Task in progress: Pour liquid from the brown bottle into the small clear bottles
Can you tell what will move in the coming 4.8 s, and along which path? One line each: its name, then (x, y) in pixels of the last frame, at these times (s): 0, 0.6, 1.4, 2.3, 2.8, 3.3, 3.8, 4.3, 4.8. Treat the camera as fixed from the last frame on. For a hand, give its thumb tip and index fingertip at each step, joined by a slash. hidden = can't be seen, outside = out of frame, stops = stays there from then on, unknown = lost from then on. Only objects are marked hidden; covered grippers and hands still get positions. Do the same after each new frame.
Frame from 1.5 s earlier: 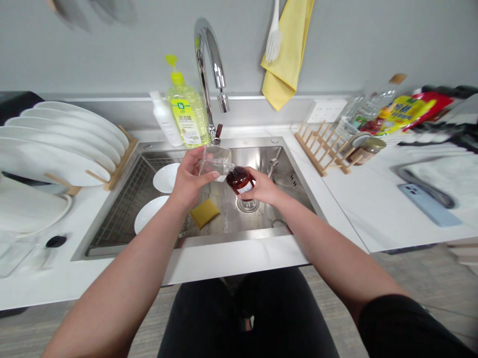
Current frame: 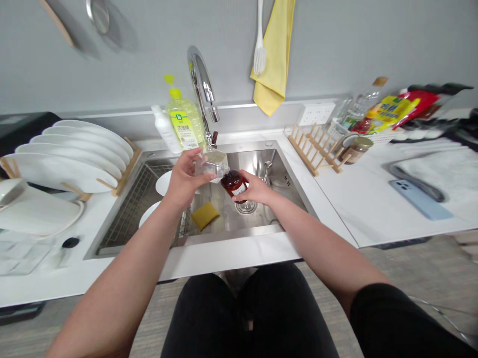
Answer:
small clear bottle: (214, 165) (214, 165) (217, 160) (223, 153) (226, 151) (229, 151) stops
left hand: (217, 178)/(201, 152) (218, 176)/(201, 150) (223, 175)/(207, 144) (229, 171)/(216, 136) (232, 169)/(219, 134) (237, 166)/(224, 132) (240, 164)/(227, 131) stops

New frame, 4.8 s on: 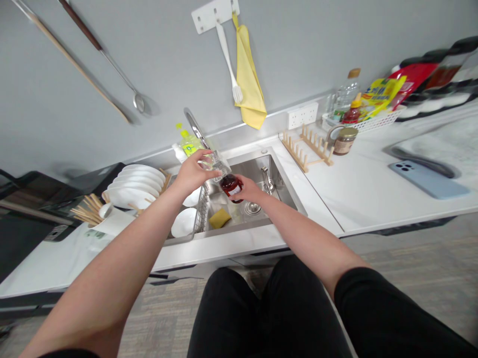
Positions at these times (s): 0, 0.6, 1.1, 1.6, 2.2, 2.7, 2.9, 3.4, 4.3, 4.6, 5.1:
brown bottle with white label: (232, 187) (231, 187) (231, 187) (230, 190) (244, 197) (313, 195) (329, 191) (325, 180) stops
small clear bottle: (214, 165) (215, 164) (211, 170) (192, 205) (194, 220) (200, 220) (200, 221) (201, 221) (214, 225) (212, 226) (216, 224)
left hand: (222, 174)/(213, 154) (222, 175)/(213, 154) (218, 177)/(204, 160) (182, 210)/(193, 202) (197, 231)/(189, 214) (206, 231)/(194, 218) (206, 230)/(195, 218) (206, 229)/(196, 218) (215, 239)/(209, 217) (204, 239)/(200, 220) (126, 247)/(125, 239)
right hand: (229, 199)/(228, 178) (229, 199)/(228, 179) (229, 199)/(229, 177) (229, 203)/(227, 181) (242, 209)/(249, 187) (301, 202)/(314, 181) (315, 198)/(332, 181) (313, 188)/(328, 172) (207, 242)/(214, 215) (210, 240)/(218, 218) (212, 239)/(221, 218)

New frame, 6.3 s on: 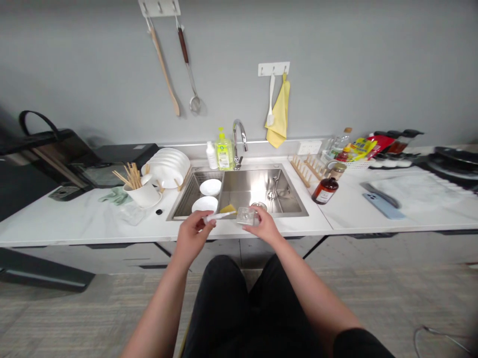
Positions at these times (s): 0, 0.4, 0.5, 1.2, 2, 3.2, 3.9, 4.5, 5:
small clear bottle: (247, 216) (252, 227) (250, 231) (251, 240) (252, 240) (254, 241) (251, 249) (251, 255) (243, 253)
white pump cap with tube: (213, 217) (230, 225) (232, 228) (242, 237) (243, 232) (248, 230) (239, 238) (238, 248) (238, 243)
left hand: (213, 219)/(211, 214) (234, 227)/(235, 223) (237, 231)/(237, 230) (242, 243)/(248, 234) (247, 240)/(240, 213) (244, 246)/(236, 213) (250, 248)/(240, 215) (246, 255)/(231, 230) (238, 267)/(231, 238)
right hand: (242, 226)/(248, 208) (247, 238)/(252, 217) (244, 243)/(248, 220) (246, 251)/(246, 227) (242, 256)/(249, 225) (246, 260)/(253, 228) (243, 268)/(245, 234) (242, 274)/(244, 242) (241, 270)/(244, 234)

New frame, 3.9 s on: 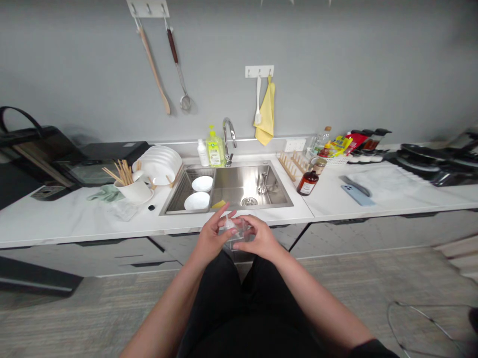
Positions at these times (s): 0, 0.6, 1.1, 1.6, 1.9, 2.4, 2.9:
small clear bottle: (239, 232) (240, 239) (233, 237) (158, 226) (132, 218) (131, 218) hidden
white pump cap with tube: (229, 223) (228, 232) (228, 228) (163, 220) (142, 212) (132, 212) hidden
left hand: (238, 230)/(230, 204) (235, 237)/(221, 218) (228, 248)/(222, 225) (165, 231)/(148, 225) (141, 225)/(121, 222) (141, 220)/(120, 215) (153, 213)/(156, 205)
right hand: (232, 248)/(234, 220) (232, 255)/(234, 228) (231, 251)/(233, 221) (258, 212)/(258, 209) (261, 212)/(261, 210) stops

